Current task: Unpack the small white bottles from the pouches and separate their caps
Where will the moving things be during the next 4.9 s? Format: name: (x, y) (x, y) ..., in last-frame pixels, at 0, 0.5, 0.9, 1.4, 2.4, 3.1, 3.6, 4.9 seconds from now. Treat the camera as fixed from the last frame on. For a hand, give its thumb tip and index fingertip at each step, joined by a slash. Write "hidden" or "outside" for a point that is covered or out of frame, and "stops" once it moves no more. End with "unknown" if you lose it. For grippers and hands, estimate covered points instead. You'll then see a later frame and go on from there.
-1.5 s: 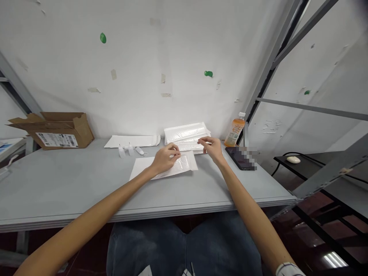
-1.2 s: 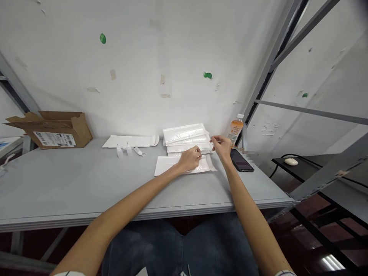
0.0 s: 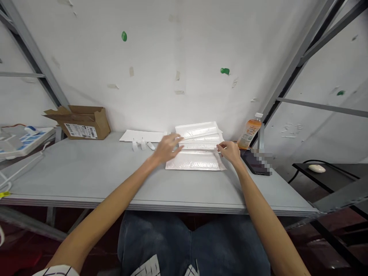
white bubble mailer pouch: (144, 136) (146, 137) (146, 135) (143, 125) (158, 163) stops
small white bottle: (135, 145) (135, 145) (135, 145) (135, 145) (135, 145) (135, 145) (135, 145) (191, 155)
left hand: (182, 147)/(184, 141) (131, 139)/(131, 135) (134, 136)/(133, 137) (129, 125)/(130, 126) (142, 173)/(141, 170) (142, 168)/(141, 168) (142, 169)/(141, 169) (175, 158)/(176, 161)
right hand: (218, 146)/(217, 150) (218, 144)/(217, 149) (217, 145)/(216, 150) (217, 145)/(216, 150) (209, 145)/(209, 150) (134, 140)/(135, 139) (136, 139)/(134, 142) (192, 147)/(195, 149)

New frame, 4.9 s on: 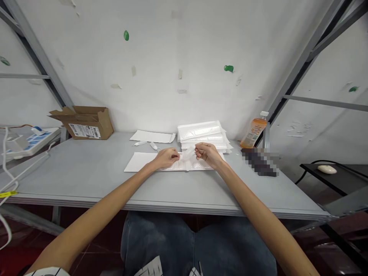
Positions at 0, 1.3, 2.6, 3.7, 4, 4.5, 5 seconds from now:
left hand: (178, 157)/(179, 161) (178, 151)/(178, 153) (180, 153)/(179, 155) (178, 152)/(179, 154) (178, 151)/(179, 154) (179, 162)/(180, 158) (180, 158)/(180, 159)
right hand: (195, 146)/(198, 148) (193, 149)/(196, 149) (193, 154)/(195, 154) (196, 152)/(200, 153) (194, 154)/(198, 155) (194, 155)/(197, 155) (194, 154)/(195, 155)

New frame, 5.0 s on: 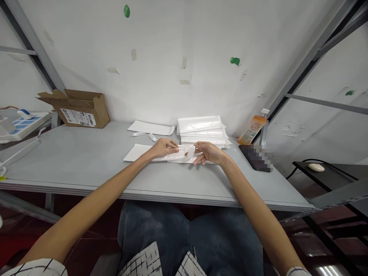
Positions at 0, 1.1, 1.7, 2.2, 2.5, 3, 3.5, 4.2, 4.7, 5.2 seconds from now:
white bubble mailer pouch: (158, 153) (159, 152) (160, 153) (160, 153) (160, 153) (162, 153) (166, 151) (204, 146) stops
left hand: (179, 151)/(179, 151) (181, 145)/(180, 146) (184, 147)/(184, 148) (185, 147)/(184, 148) (186, 147)/(185, 148) (186, 148)/(186, 149) (187, 145)/(186, 147) (194, 162)/(196, 147) (198, 159)/(199, 146) (157, 129)/(157, 124)
right hand: (194, 147)/(195, 148) (197, 143)/(197, 145) (190, 148)/(192, 156) (190, 153)/(191, 158) (190, 154)/(192, 160) (192, 153)/(191, 157) (199, 141)/(200, 145) (220, 146)/(226, 149) (222, 141)/(223, 148) (233, 133)/(231, 139)

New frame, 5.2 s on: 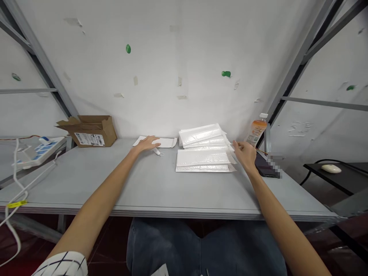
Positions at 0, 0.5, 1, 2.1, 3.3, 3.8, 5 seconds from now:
white bubble mailer pouch: (156, 142) (158, 138) (130, 140) (123, 171) (138, 166) (132, 166) (148, 152)
small white bottle: (143, 149) (143, 149) (143, 149) (143, 149) (143, 149) (143, 149) (185, 141)
small white bottle: (157, 152) (157, 152) (157, 152) (161, 159) (165, 160) hidden hidden
left hand: (160, 143)/(159, 138) (157, 140)/(160, 139) (127, 144)/(136, 138) (141, 174)/(142, 166) (154, 157)/(155, 160) (146, 157)/(147, 159) (157, 144)/(159, 148)
right hand: (234, 140)/(233, 146) (235, 139)/(232, 147) (222, 141)/(221, 146) (168, 156)/(166, 157) (168, 163)/(167, 163) (169, 153)/(167, 154) (187, 138)/(187, 132)

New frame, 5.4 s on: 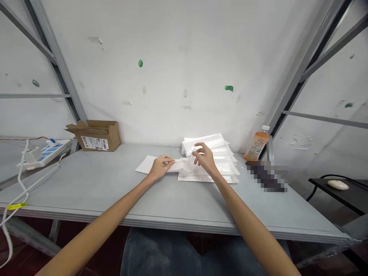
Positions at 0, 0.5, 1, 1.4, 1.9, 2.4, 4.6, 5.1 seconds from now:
white bubble mailer pouch: (163, 165) (160, 164) (158, 163) (161, 164) (186, 151) (205, 159) stops
left hand: (175, 161)/(176, 163) (172, 157)/(173, 160) (170, 156)/(171, 159) (173, 158)/(174, 161) (193, 144)/(194, 147) (228, 166)/(220, 164) (162, 151)/(162, 159) (166, 151)/(164, 160)
right hand: (195, 153)/(194, 147) (189, 154)/(188, 156) (184, 162)/(183, 162) (183, 166)/(178, 167) (215, 145)/(213, 147) (229, 156)/(228, 156) (238, 157)/(236, 165) (236, 158)/(238, 167)

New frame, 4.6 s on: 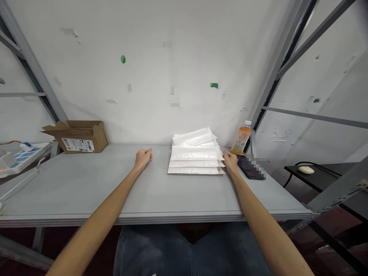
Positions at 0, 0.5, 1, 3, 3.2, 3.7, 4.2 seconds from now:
left hand: (151, 149)/(151, 157) (155, 149)/(154, 158) (156, 149)/(155, 158) (158, 149)/(158, 159) (159, 149)/(158, 159) (185, 148)/(184, 146) (202, 161)/(202, 151)

